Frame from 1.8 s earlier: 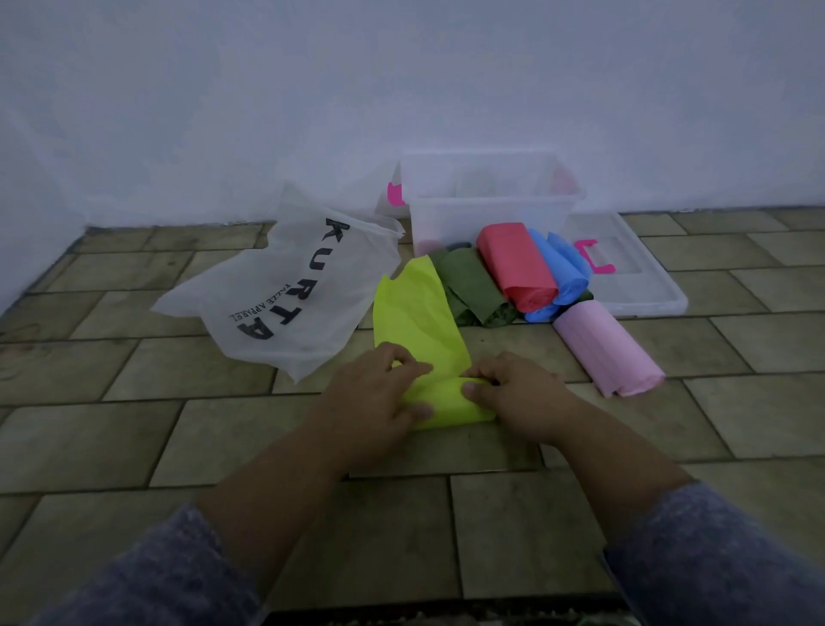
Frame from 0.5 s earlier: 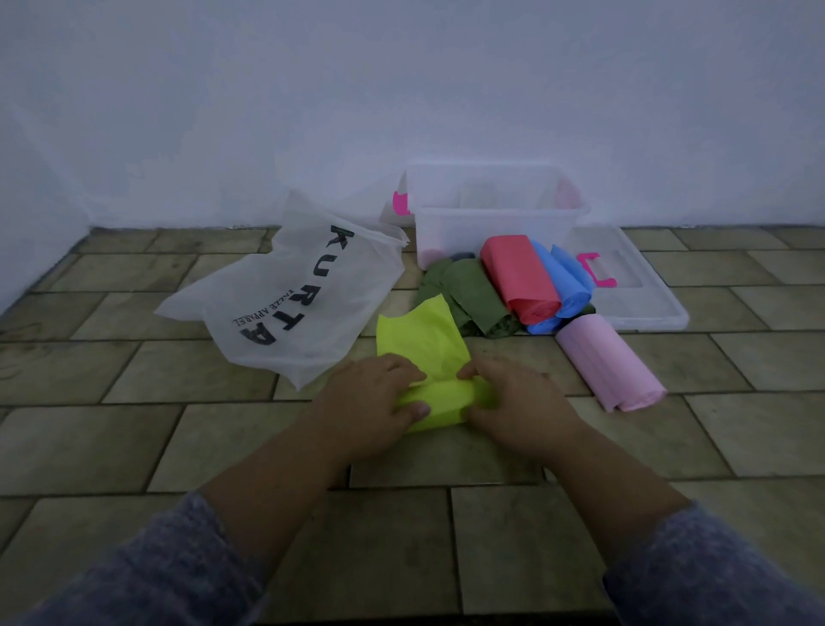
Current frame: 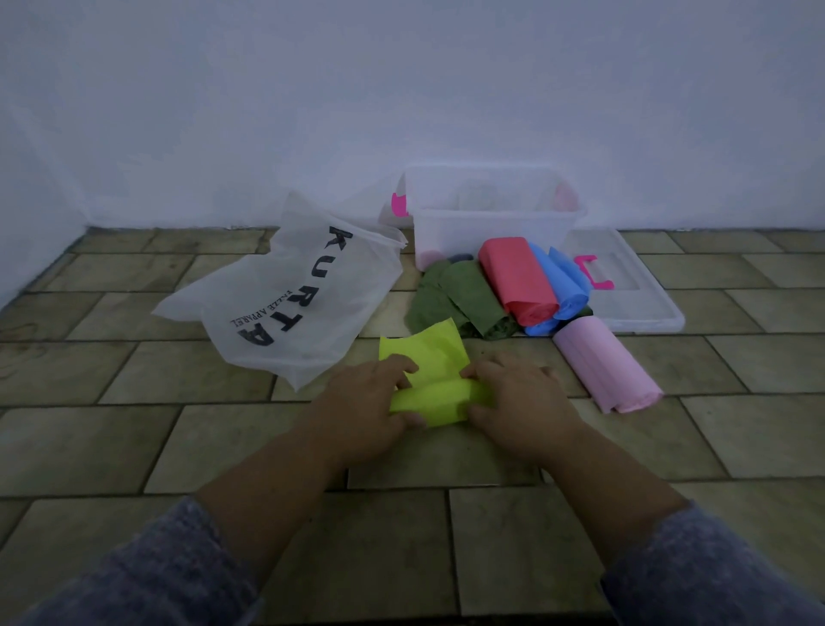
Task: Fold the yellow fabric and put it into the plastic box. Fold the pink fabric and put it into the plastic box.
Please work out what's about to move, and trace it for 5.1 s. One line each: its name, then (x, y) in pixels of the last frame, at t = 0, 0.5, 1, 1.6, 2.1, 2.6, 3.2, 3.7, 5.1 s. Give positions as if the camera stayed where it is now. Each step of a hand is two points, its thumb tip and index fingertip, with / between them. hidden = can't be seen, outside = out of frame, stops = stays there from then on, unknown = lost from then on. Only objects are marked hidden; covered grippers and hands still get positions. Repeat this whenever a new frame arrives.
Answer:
yellow fabric: (434, 381) (435, 383) (433, 375) (435, 400) (502, 173) (473, 214) stops
pink fabric: (607, 365) (607, 365) (607, 365) (607, 365) (607, 365) (607, 365) (607, 365) (597, 365) (491, 419)
left hand: (425, 416)/(416, 369) (422, 387)/(422, 356) (423, 367)/(379, 328) (436, 334)/(429, 326) (447, 189)/(419, 186) (441, 200)/(410, 185) (443, 201)/(413, 176) (477, 432)/(478, 377) (472, 411)/(481, 360)
right hand: (461, 403)/(458, 361) (445, 411)/(441, 363) (437, 371)/(444, 353) (429, 386)/(438, 366) (509, 161)/(498, 172) (483, 223)/(487, 228) (482, 189)/(480, 183) (594, 344)/(611, 326) (499, 382)/(484, 362)

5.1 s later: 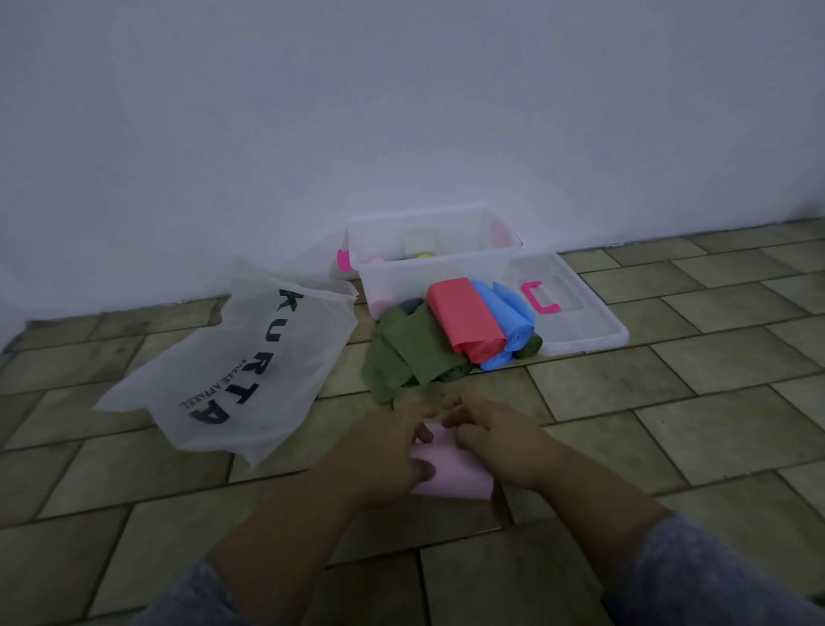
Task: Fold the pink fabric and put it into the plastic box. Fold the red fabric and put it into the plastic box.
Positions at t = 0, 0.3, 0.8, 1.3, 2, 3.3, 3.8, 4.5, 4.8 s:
pink fabric: (454, 466) (459, 470) (439, 456) (426, 461) (431, 444) (457, 241) (439, 257) stops
red fabric: (465, 318) (465, 318) (465, 318) (465, 318) (465, 318) (465, 318) (465, 318) (443, 318) (457, 321)
left hand: (434, 460)/(437, 405) (439, 478)/(450, 426) (438, 459)/(441, 412) (414, 420)/(427, 401) (421, 405)/(393, 398) (398, 255)/(363, 250) (398, 259)/(347, 235) (379, 448)/(358, 386) (383, 451)/(356, 385)
right hand: (456, 426)/(440, 406) (456, 411)/(445, 405) (444, 454)/(440, 404) (448, 465)/(436, 426) (440, 466)/(441, 422) (459, 239)/(471, 247) (451, 273)/(454, 275) (448, 329)/(456, 305) (456, 316)/(468, 292)

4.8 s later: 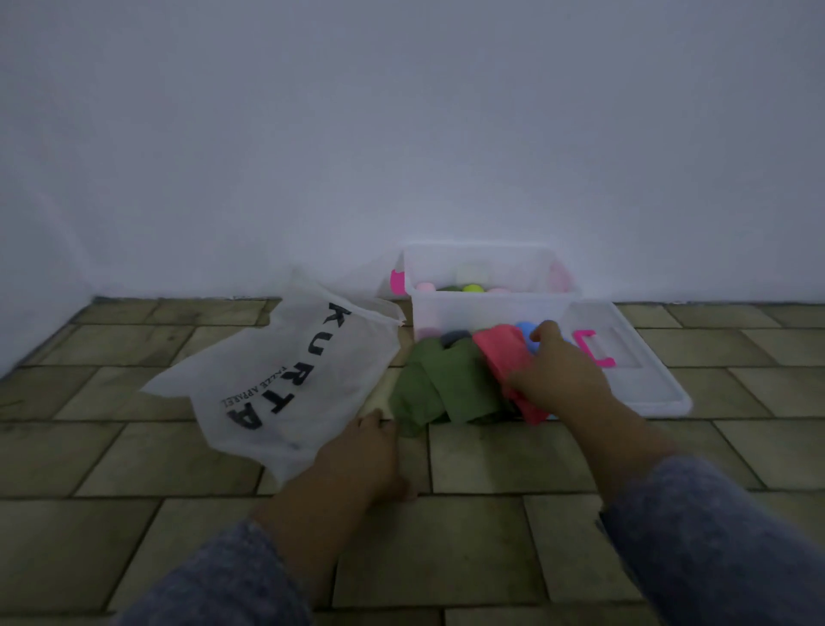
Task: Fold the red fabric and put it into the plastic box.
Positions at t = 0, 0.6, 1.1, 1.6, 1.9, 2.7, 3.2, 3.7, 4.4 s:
red fabric: (509, 365) (466, 488) (462, 483) (462, 460) (462, 443) (464, 447) (451, 471) (442, 472) (439, 465)
left hand: (413, 489)/(392, 412) (433, 491)/(441, 413) (454, 483)/(455, 435) (462, 443)/(463, 442) (467, 432)/(464, 442) (451, 494)/(450, 466) (448, 497)/(433, 500) (455, 501)/(439, 489) (451, 514)/(436, 469)
right hand: (509, 360)/(524, 337) (502, 471)/(492, 440) (465, 502)/(464, 488) (499, 413)/(504, 424) (442, 528)/(432, 455) (458, 518)/(447, 487) (477, 497)/(489, 498) (484, 489)/(482, 488) (474, 469)/(464, 469)

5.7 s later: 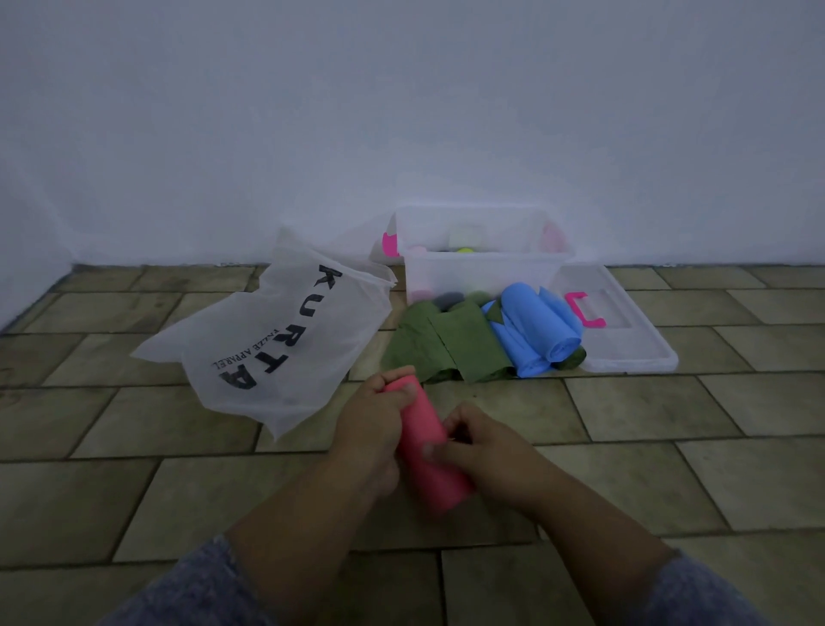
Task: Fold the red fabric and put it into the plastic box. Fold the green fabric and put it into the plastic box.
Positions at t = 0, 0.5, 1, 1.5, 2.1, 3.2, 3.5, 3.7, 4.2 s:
red fabric: (427, 443) (523, 296) (510, 254) (504, 255) hidden (511, 249) stops
green fabric: (470, 341) (470, 341) (470, 341) (470, 341) (470, 341) (467, 334) (466, 332) (476, 355) (437, 444)
left hand: (411, 390)/(420, 367) (437, 247)/(412, 233) (431, 241)/(387, 223) (430, 241)/(387, 224) (431, 241)/(388, 225) (417, 376)/(379, 309) (391, 428)/(339, 357) stops
right hand: (422, 450)/(439, 441) (532, 287)/(524, 275) (502, 255)/(514, 256) (511, 270)/(525, 267) (505, 263)/(510, 269) (469, 346)/(456, 323) (474, 365)/(459, 324) (481, 394)/(472, 355) (466, 465)/(447, 437)

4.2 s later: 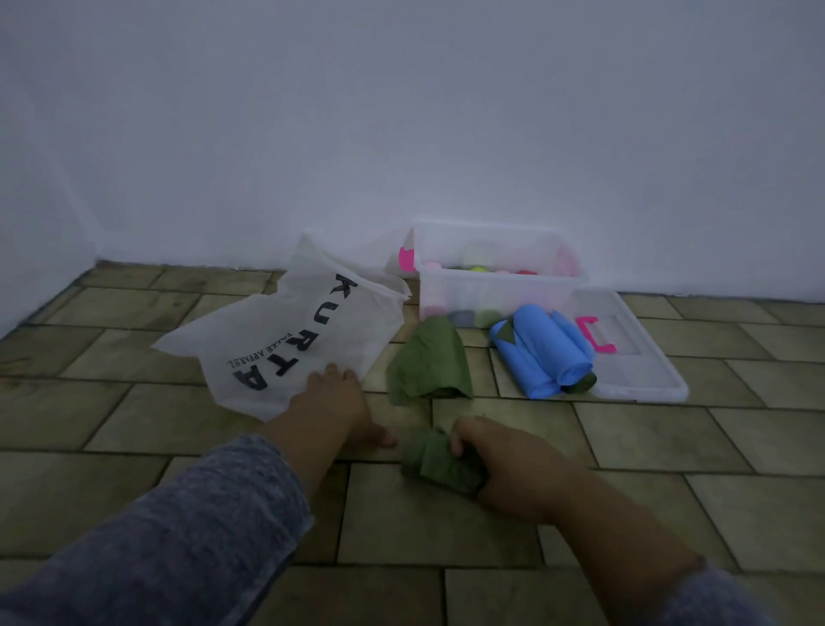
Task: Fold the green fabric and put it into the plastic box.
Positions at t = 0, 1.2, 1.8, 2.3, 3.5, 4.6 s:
green fabric: (446, 461) (439, 460) (442, 458) (451, 441) (450, 450) (530, 242)
left hand: (396, 440)/(348, 367) (486, 391)/(459, 437) (477, 407)/(455, 432) (453, 456)/(448, 432) (421, 420)/(401, 406) (452, 256)/(421, 247)
right hand: (474, 484)/(457, 455) (444, 499)/(434, 443) (452, 470)/(448, 451) (459, 443)/(460, 441) (456, 480)/(474, 444) (529, 234)/(519, 247)

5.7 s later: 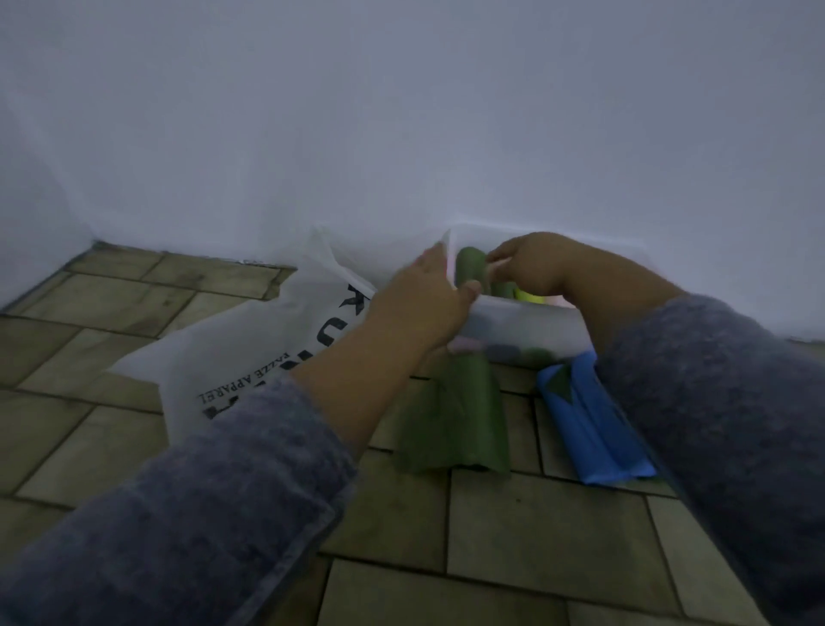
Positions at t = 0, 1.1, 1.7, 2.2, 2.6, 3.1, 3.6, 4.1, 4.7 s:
green fabric: (455, 416) (455, 416) (492, 459) (471, 476) (465, 485) (469, 470) (460, 499) (465, 497) (468, 486)
left hand: (478, 276)/(449, 248) (402, 398)/(406, 394) (432, 505)/(443, 460) (496, 427)/(493, 454) (478, 451)/(471, 419) (456, 565)/(466, 494) (515, 456)/(485, 441) (498, 465)/(488, 434) (471, 494)/(443, 476)
right hand: (487, 266)/(489, 260) (544, 396)/(555, 382) (561, 394)/(571, 380) (448, 556)/(430, 475) (467, 578)/(442, 520) (480, 568)/(477, 518) (493, 581)/(471, 522) (482, 561)/(493, 527) (516, 504)/(515, 505)

